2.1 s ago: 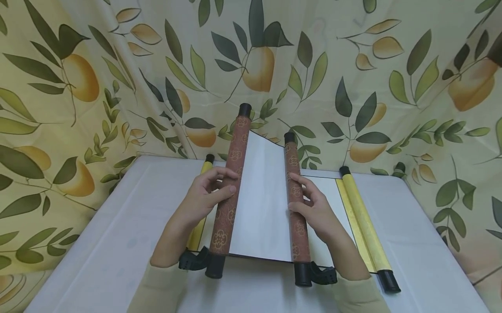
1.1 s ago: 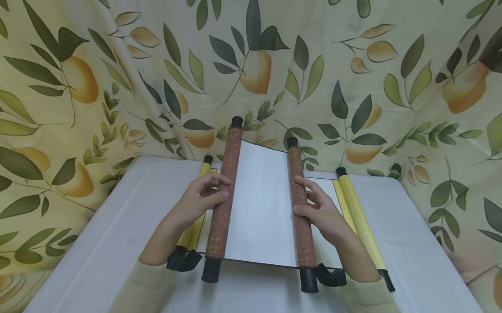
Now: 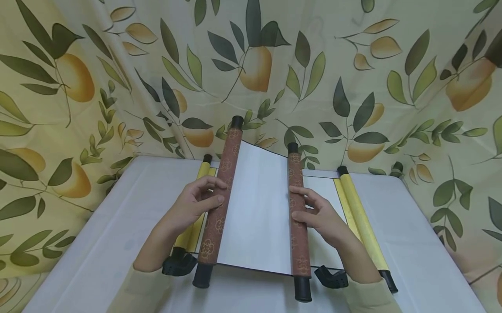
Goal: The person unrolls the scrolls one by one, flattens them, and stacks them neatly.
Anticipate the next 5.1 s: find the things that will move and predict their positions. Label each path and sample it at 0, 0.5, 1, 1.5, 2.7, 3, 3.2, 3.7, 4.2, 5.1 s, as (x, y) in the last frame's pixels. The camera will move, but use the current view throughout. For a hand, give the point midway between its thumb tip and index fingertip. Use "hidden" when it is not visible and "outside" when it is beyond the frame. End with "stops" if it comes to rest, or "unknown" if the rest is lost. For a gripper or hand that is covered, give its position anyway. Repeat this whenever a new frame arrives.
left hand: (233, 193) (232, 193) (231, 192) (229, 191) (225, 189) (225, 189) (224, 189) (223, 189) stops
right hand: (299, 201) (300, 201) (300, 201) (303, 200) (305, 199) (306, 199) (307, 199) (308, 198) (310, 198) (312, 197)

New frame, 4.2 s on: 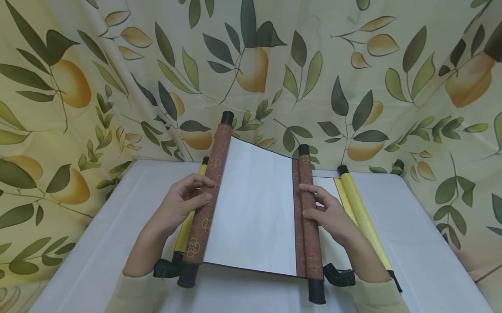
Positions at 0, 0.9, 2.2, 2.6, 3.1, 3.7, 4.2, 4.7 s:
left hand: (221, 191) (218, 190) (219, 193) (219, 199) (214, 200) (210, 201) (208, 203) (203, 201)
right hand: (309, 199) (312, 198) (319, 196) (325, 196) (327, 196) stops

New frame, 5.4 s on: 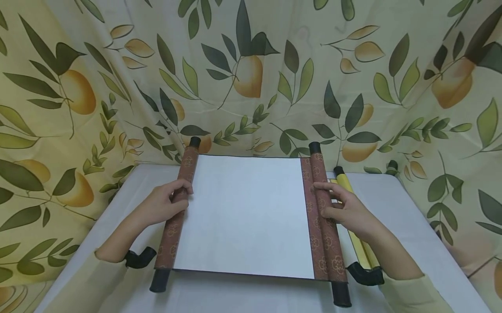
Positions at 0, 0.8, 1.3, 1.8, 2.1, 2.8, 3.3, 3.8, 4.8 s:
reddish-brown scroll with white paper: (250, 214) (248, 215) (247, 216) (247, 217) (244, 217) (243, 217) (243, 216) (241, 216) (239, 218)
left hand: (198, 198) (194, 197) (191, 200) (188, 198) (186, 200) (180, 199) (182, 200) (177, 200) (169, 200)

